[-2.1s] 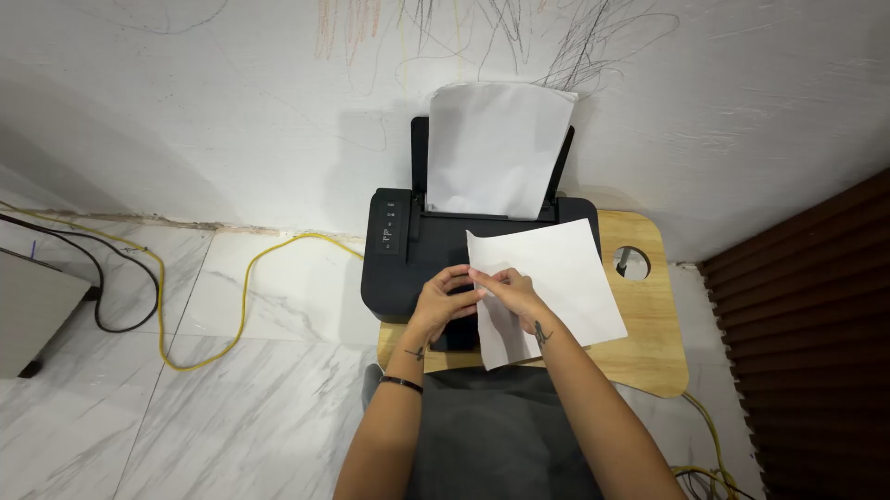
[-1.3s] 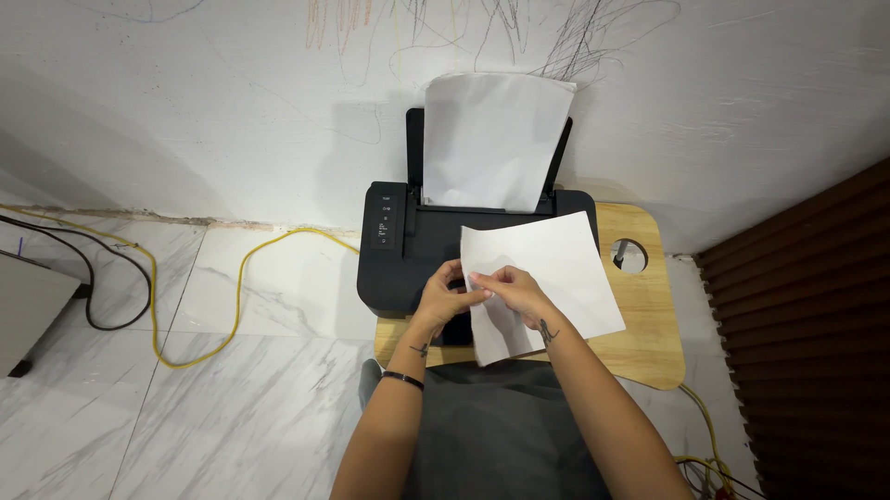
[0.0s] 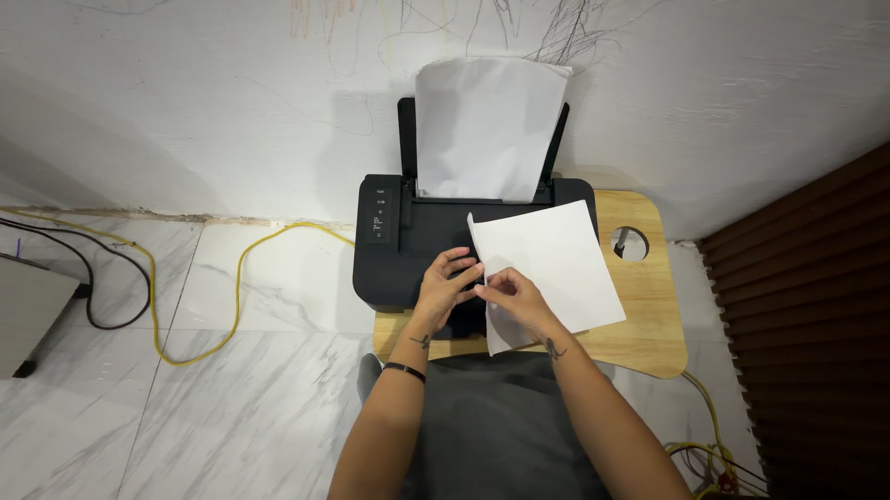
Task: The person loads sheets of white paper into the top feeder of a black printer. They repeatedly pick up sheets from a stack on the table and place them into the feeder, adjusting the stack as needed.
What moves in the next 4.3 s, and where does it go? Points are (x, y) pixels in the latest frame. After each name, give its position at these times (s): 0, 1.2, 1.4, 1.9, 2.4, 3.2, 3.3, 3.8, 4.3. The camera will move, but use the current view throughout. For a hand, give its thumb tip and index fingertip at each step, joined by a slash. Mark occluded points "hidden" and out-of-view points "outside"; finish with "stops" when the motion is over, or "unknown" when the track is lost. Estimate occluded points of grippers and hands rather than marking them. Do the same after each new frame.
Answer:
white paper sheet: (548, 272) (551, 272) (552, 273) (545, 271) (521, 256) (496, 91) (495, 93) (494, 127) (499, 132)
left hand: (479, 268)/(467, 252) (483, 268)/(471, 251) (481, 268)/(472, 252) (471, 258)/(459, 254) (456, 239)/(452, 233) (426, 172)/(414, 163) (417, 179)/(398, 179) (483, 211)/(480, 196) (470, 204)/(461, 183)
right hand: (480, 289)/(491, 289) (489, 293)/(501, 287) (495, 289)/(502, 283) (496, 284)/(494, 291) (559, 236)/(578, 220) (536, 113)/(539, 121) (540, 116)/(544, 120) (537, 132)/(544, 130) (551, 143)/(556, 137)

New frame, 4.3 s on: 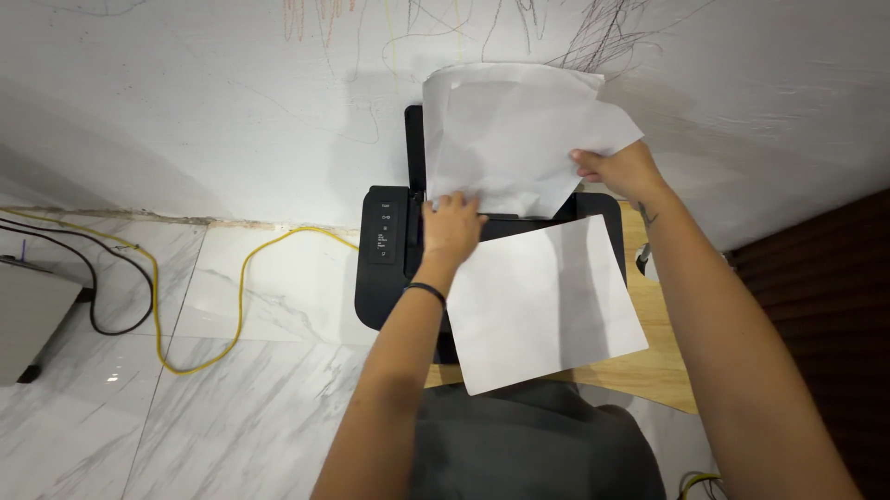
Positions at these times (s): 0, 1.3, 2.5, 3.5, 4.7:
white paper sheet: (542, 303) (542, 303) (550, 294) (559, 295) (532, 285)
left hand: (484, 217)/(475, 194) (433, 176)/(427, 165) (477, 301)/(473, 280) (502, 314)/(482, 272) (476, 267)/(471, 249)
right hand: (573, 155)/(579, 148) (555, 147)/(564, 152) (486, 305)/(500, 296) (501, 295)/(503, 297) (555, 294)/(555, 305)

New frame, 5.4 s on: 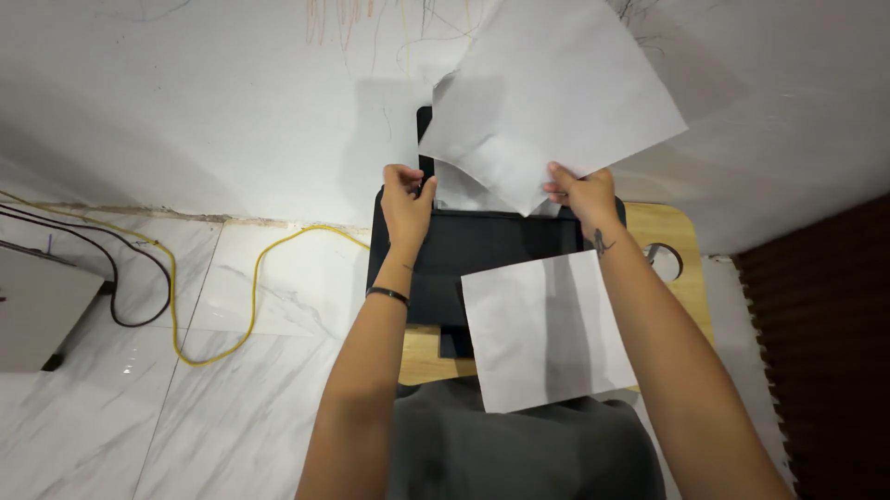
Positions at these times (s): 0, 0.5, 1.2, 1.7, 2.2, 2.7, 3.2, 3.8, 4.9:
white paper sheet: (548, 106) (518, 136) (498, 152) (514, 136) (524, 132) (511, 142) (512, 138) (520, 131) (509, 117)
white paper sheet: (548, 332) (548, 332) (548, 332) (548, 332) (548, 332) (548, 332) (548, 332) (548, 332) (532, 254)
left hand: (431, 182)/(414, 177) (435, 214)/(449, 185) (495, 214)/(514, 200) (451, 210)/(458, 189) (432, 212)/(442, 193) (428, 187)/(432, 174) (432, 165)/(430, 124) (444, 143)/(440, 127) (470, 190)/(491, 186)
right hand: (552, 166)/(554, 172) (555, 165)/(559, 165) (553, 168)/(550, 158) (562, 179)/(565, 176) (560, 185)/(571, 183) (548, 184)/(557, 174) (558, 149)/(565, 153) (574, 134)/(578, 137) (608, 261)/(608, 275)

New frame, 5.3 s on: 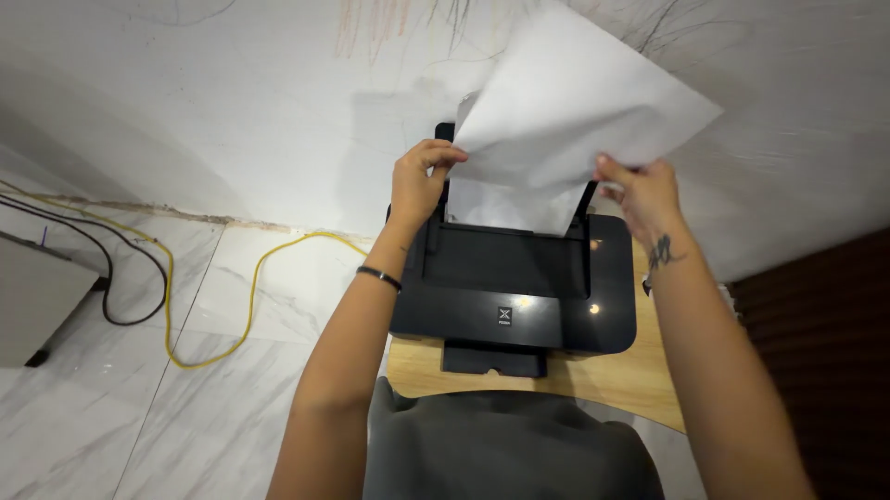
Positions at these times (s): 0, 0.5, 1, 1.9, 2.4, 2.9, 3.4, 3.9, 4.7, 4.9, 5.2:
white paper sheet: (573, 106) (536, 166) (530, 169) (523, 166) (524, 164) (548, 104) (519, 240) (523, 230) (535, 244) (523, 261) (519, 277)
stack of white paper: (512, 203) (512, 203) (512, 203) (512, 203) (524, 162) (549, 104) (520, 248) (525, 235) (538, 250) (525, 267) (521, 280)
left hand: (447, 165)/(461, 157) (435, 206)/(452, 196) (447, 218)/(470, 198) (443, 169)/(448, 156) (457, 181)/(444, 159) (453, 112)/(437, 92) (449, 222)/(442, 202) (448, 221)/(452, 209) (445, 264)/(425, 231) (446, 258)/(437, 237) (435, 266)/(417, 238)
right hand: (602, 161)/(606, 155) (576, 176)/(578, 174) (567, 174)/(569, 174) (563, 183)/(574, 181) (559, 189)/(571, 181) (609, 141)/(613, 126) (576, 242)/(593, 222) (582, 255)/(614, 238) (592, 280)/(613, 254) (579, 274)/(593, 266) (583, 283)/(593, 260)

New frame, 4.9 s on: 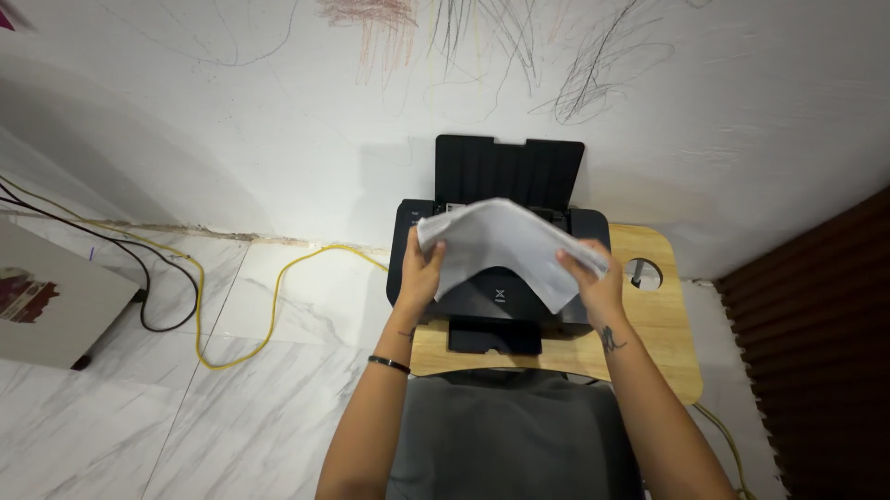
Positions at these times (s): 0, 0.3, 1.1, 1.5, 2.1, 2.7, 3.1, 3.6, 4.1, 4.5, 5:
white paper sheet: (509, 244) (507, 260) (550, 283) (581, 270) (619, 232) (575, 281) (569, 285) (576, 281) (577, 279) stops
stack of white paper: (509, 244) (507, 259) (549, 281) (583, 266) (623, 224) (578, 275) stops
left hand: (445, 241)/(437, 225) (437, 252)/(421, 231) (514, 306)/(501, 293) (525, 284)/(521, 255) (550, 235)/(547, 214) (517, 281)/(512, 258) (518, 302)/(507, 268) (526, 307)/(509, 277) (524, 311)/(513, 280) (519, 293)/(512, 284) (531, 287)/(522, 284)
right hand: (555, 253)/(568, 248) (558, 259)/(568, 244) (566, 333)/(568, 325) (618, 279)/(624, 266) (661, 244)/(671, 238) (625, 278)/(633, 272) (615, 302)/(623, 296) (612, 311)/(632, 308) (607, 314)/(624, 305) (608, 316)/(632, 307) (545, 289)/(547, 296)

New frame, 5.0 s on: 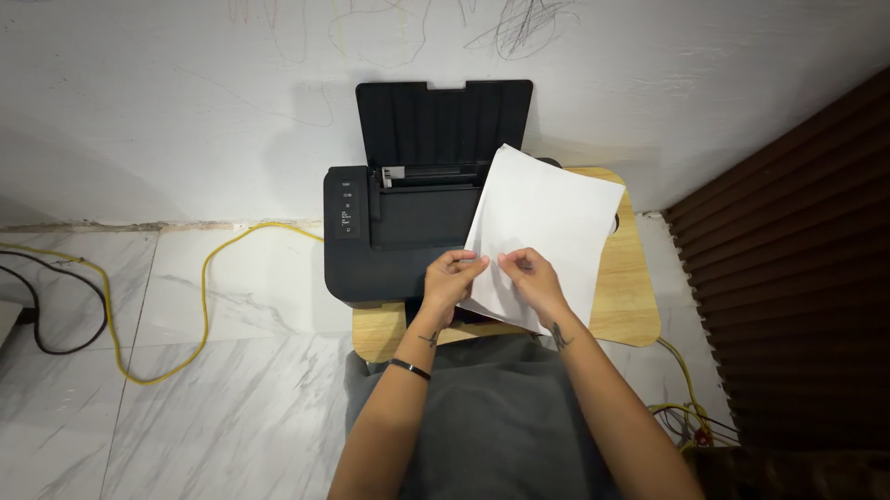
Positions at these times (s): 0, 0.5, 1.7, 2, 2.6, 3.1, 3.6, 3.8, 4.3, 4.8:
white paper sheet: (544, 242) (547, 239) (544, 237) (542, 238) (470, 168) (487, 125) (449, 129) (445, 130) (441, 129) (458, 119)
left hand: (486, 262)/(476, 257) (500, 277)/(486, 257) (495, 260)/(479, 259) (477, 264)/(469, 262) (384, 228)/(355, 219) (466, 255)/(449, 235) (389, 202)/(389, 162) (376, 191)/(379, 156) (371, 181)/(371, 149) (369, 180)/(370, 152)
right hand: (502, 260)/(506, 266) (494, 260)/(507, 264) (510, 249)/(515, 259) (507, 254)/(511, 258) (508, 96)/(527, 99) (519, 61)/(519, 54) (487, 55)/(506, 69) (494, 65)/(511, 77) (497, 69)/(501, 75) (513, 63)/(507, 64)

